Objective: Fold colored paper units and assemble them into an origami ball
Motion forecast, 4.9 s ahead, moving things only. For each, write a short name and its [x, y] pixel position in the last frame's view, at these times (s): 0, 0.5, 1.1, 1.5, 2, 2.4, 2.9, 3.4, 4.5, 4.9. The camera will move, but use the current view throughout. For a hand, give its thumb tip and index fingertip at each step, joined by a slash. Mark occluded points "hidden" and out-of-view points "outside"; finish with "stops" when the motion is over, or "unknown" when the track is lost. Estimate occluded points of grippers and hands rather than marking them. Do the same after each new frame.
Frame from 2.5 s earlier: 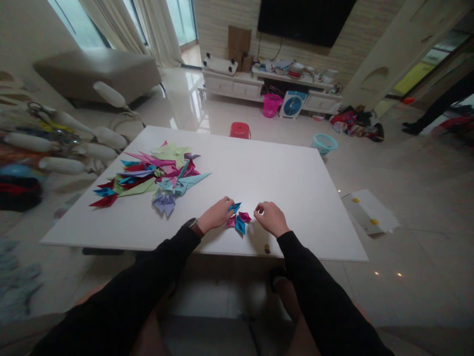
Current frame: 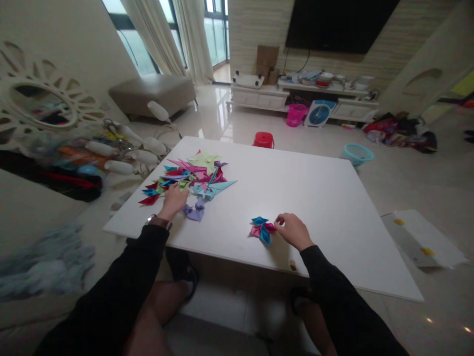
green folded paper unit: hidden [245, 198] [269, 219] [267, 217] stops
right hand: [276, 223]/[277, 226] [274, 216]/[272, 217] [269, 223]/[267, 221] [271, 217]/[271, 220] [269, 215]/[269, 218] [268, 216]/[269, 220] [267, 217]/[267, 220] [268, 216]/[268, 219] stops

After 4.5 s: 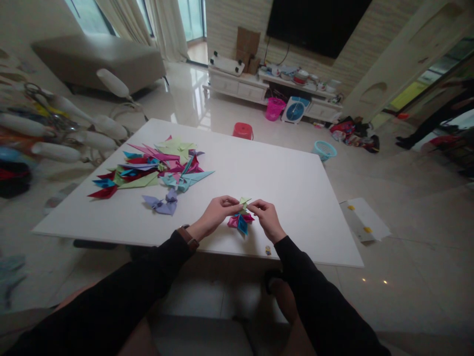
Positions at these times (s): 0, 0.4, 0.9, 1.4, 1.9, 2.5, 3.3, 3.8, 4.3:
green folded paper unit: [244, 205] [245, 204] [255, 218] [252, 228] stops
red folded paper unit: [102, 193] [102, 193] [102, 193] [102, 193] [102, 193] [102, 193] [169, 189] [215, 186] [233, 194]
left hand: [244, 206]/[239, 205] [244, 206]/[238, 202] [231, 196]/[227, 194] [228, 196]/[228, 195] [226, 196]/[226, 194] [140, 181]/[141, 179] [123, 190]/[116, 191] [209, 191]/[213, 190] [229, 199]/[230, 201]
right hand: [247, 206]/[247, 209] [249, 205]/[249, 209] [259, 217]/[260, 221] [257, 226]/[257, 227] [254, 224]/[257, 226] [251, 219]/[255, 222] [249, 215]/[253, 218] [256, 217]/[259, 219] [255, 213]/[257, 215]

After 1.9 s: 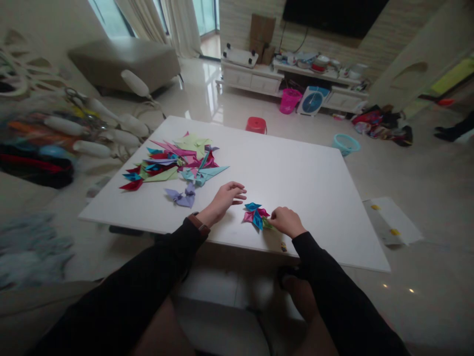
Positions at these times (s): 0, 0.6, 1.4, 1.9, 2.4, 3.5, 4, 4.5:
red folded paper unit: [132, 186] [132, 186] [189, 183] [234, 181] [251, 188] [241, 207] [245, 208] [244, 210]
left hand: [243, 190]/[243, 189] [163, 175]/[163, 173] [148, 183]/[142, 184] [226, 185]/[230, 185] [246, 194]/[246, 195] [235, 209]/[236, 209] [241, 210]/[242, 210] [240, 210]/[241, 210]
right hand: [269, 219]/[272, 222] [266, 215]/[270, 217] [265, 210]/[268, 213] [272, 212]/[275, 215] [271, 208]/[273, 211] [273, 210]/[274, 212] stops

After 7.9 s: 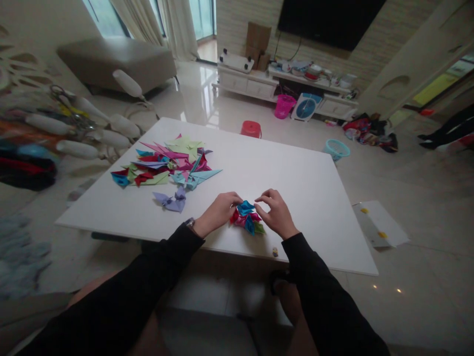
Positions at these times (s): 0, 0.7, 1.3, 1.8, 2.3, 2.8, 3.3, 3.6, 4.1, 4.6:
blue folded paper unit: [245, 208] [249, 212] [267, 216] [264, 218] [262, 219] [266, 222] stops
red folded paper unit: hidden hidden hidden hidden hidden hidden hidden [154, 162] [245, 204] [247, 211]
left hand: [235, 205]/[246, 207] [240, 213]/[248, 215] [236, 209]/[248, 207] [234, 208]/[245, 206] [233, 206]/[240, 204] [161, 176]/[162, 175] [149, 177]/[145, 181] [159, 168]/[158, 165] [243, 209]/[244, 208] [241, 216]/[245, 214]
right hand: [256, 205]/[255, 204] [251, 212]/[250, 215] [272, 216]/[272, 219] [268, 219]/[269, 220] [267, 219]/[268, 222] [267, 213]/[269, 215] [273, 210]/[273, 213] [273, 209]/[273, 212] [270, 204]/[269, 205] [247, 216]/[243, 214]

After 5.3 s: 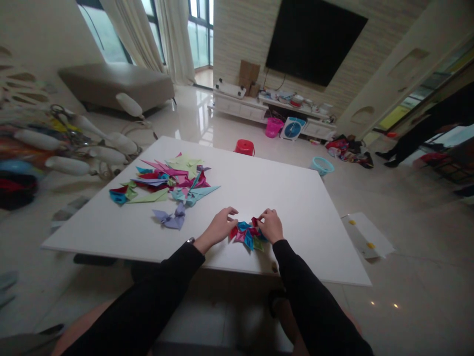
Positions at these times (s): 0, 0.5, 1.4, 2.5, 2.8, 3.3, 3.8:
green folded paper unit: hidden hidden [126, 193] [250, 227] [251, 227] [259, 219] [245, 216]
left hand: [236, 221]/[237, 215] [226, 220]/[229, 217] [126, 201]/[126, 197] [240, 231]/[242, 233] [241, 232]/[244, 231] [238, 222]/[242, 217] [227, 221]/[233, 218]
right hand: [257, 219]/[258, 223] [253, 222]/[256, 225] [265, 218]/[265, 220] [266, 218]/[265, 219] [254, 230]/[253, 228] [259, 218]/[259, 221] [247, 213]/[247, 217]

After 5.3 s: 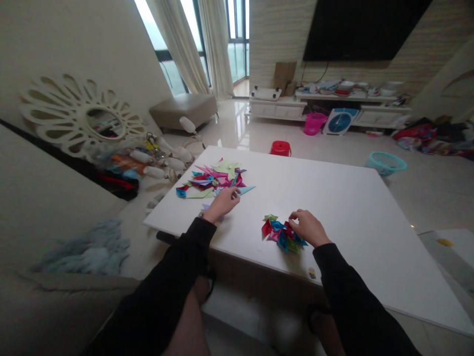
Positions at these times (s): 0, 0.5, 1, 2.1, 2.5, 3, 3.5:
blue folded paper unit: [181, 193] [181, 192] [180, 194] [282, 219] [278, 220] [295, 210] [286, 212]
left hand: [237, 198]/[240, 195] [186, 197]/[184, 194] [184, 191]/[182, 193] [271, 222]/[274, 223] [268, 222]/[271, 224] [268, 216]/[274, 217] [263, 215]/[268, 216]
right hand: [291, 220]/[290, 223] [300, 218]/[299, 221] [305, 217]/[303, 219] [286, 219]/[283, 217] [280, 223]/[277, 223] [299, 211]/[296, 214] [290, 212]/[288, 214]

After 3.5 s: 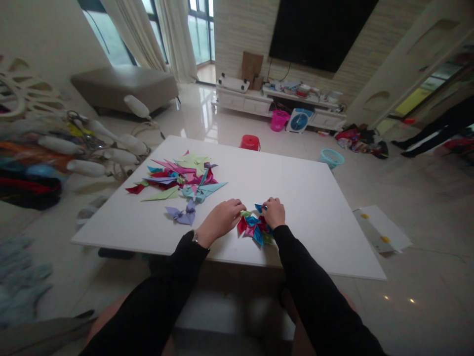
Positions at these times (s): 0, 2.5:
left hand: [240, 214]/[245, 214] [131, 189]/[128, 186]
right hand: [264, 207]/[262, 209] [273, 221]/[273, 222]

